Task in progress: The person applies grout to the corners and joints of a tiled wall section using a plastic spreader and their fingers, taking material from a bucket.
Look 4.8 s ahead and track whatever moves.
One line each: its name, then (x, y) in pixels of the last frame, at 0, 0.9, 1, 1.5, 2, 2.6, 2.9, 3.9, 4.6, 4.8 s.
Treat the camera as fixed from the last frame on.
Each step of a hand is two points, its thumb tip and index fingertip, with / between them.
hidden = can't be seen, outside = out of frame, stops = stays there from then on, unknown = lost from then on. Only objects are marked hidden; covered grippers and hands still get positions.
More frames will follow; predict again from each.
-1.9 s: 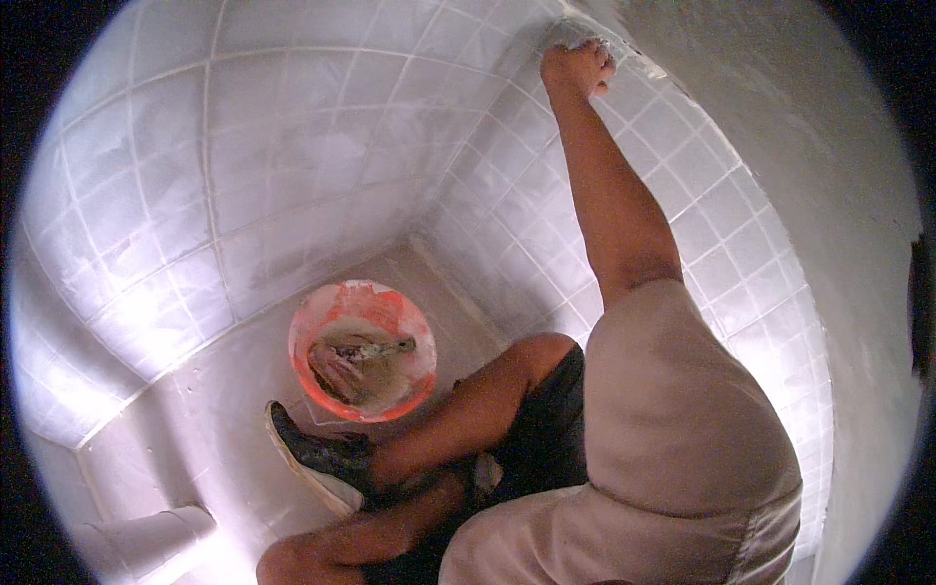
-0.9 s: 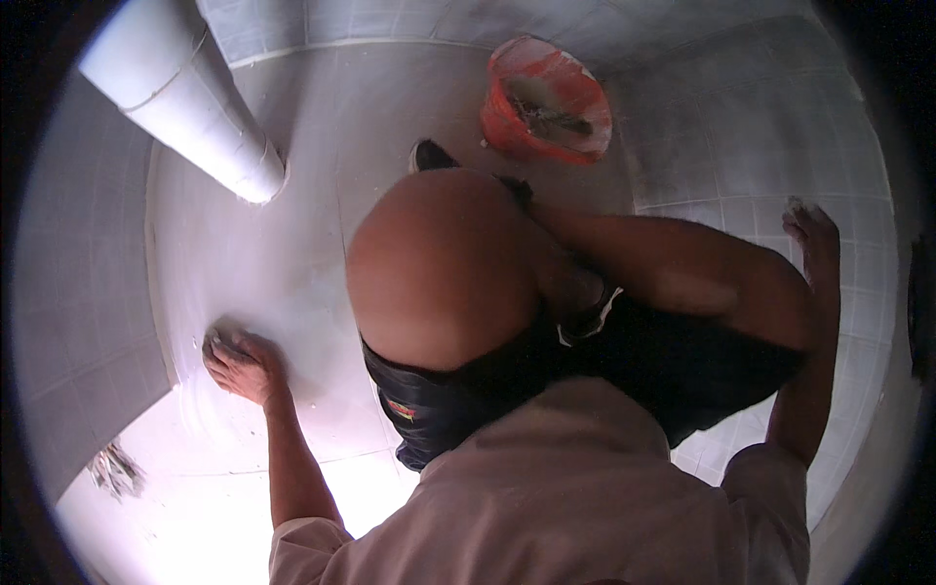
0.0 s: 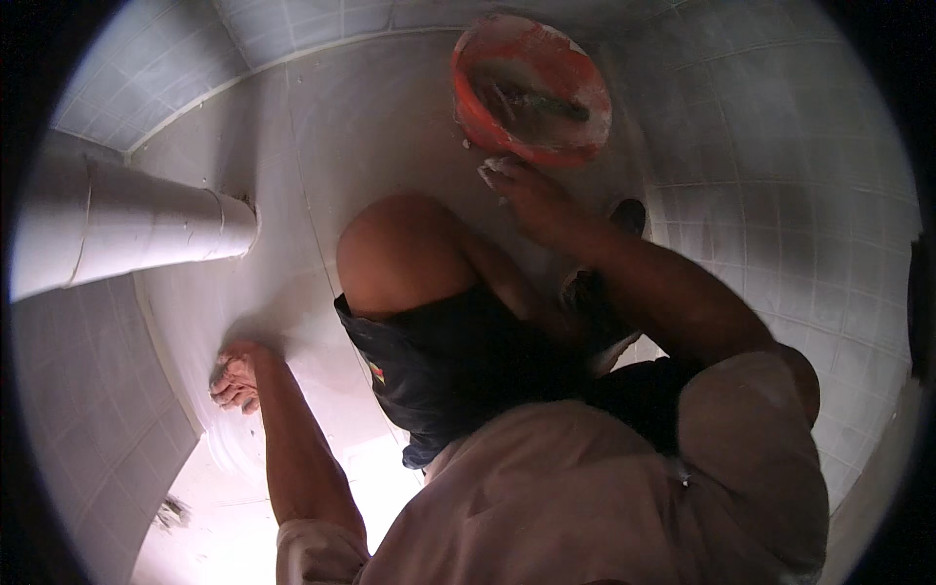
grout-stained white rag: (496, 174) (581, 258) (666, 247) (879, 156) hidden hidden hidden hidden hidden hidden
small dark plastic spreader: (222, 371) (285, 209) (298, 186) (380, 77) (400, 55) (407, 59) (395, 73) (394, 72) (401, 70) (393, 74)
left hand: (227, 358)/(217, 381) (249, 348)/(235, 356) (268, 339)/(254, 336) (401, 71)/(395, 87) (421, 55)/(414, 67) (422, 54)/(413, 64) (404, 62)/(397, 73) (409, 60)/(402, 74) (417, 61)/(409, 76) (410, 63)/(401, 78)
right hand: (511, 194)/(488, 171) (586, 262)/(579, 252) (659, 253)/(656, 247) (872, 152)/(872, 147) unknown

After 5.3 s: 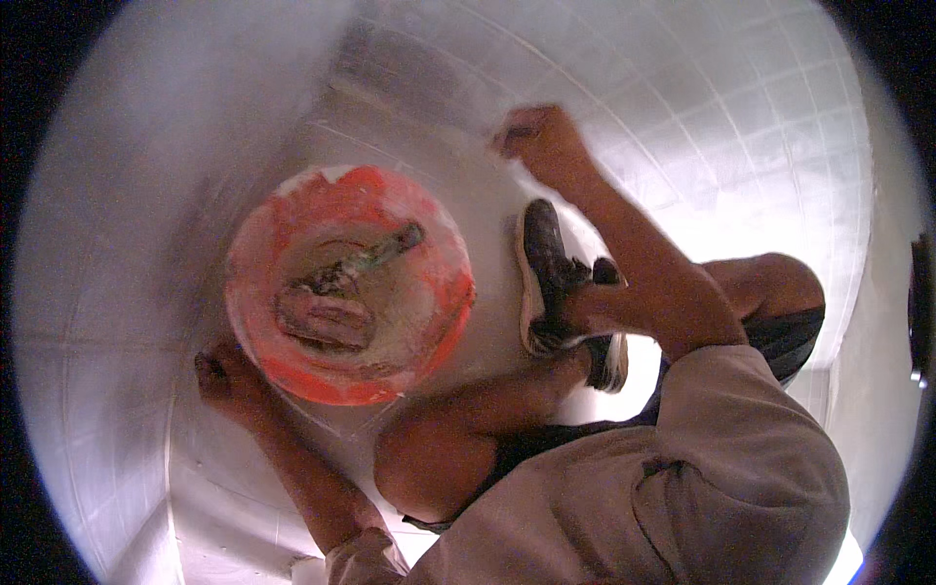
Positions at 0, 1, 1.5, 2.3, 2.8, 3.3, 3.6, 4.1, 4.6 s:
grout-stained white rag: (505, 140) (610, 10) hidden hidden hidden hidden hidden hidden hidden
left hand: (223, 339)/(231, 349) (222, 359)/(218, 355) (222, 356)/(216, 348) (219, 350)/(213, 347) (223, 352)/(224, 350) (217, 349)/(223, 357) stops
right hand: (502, 139)/(502, 134) (593, 17)/(597, 21) unknown

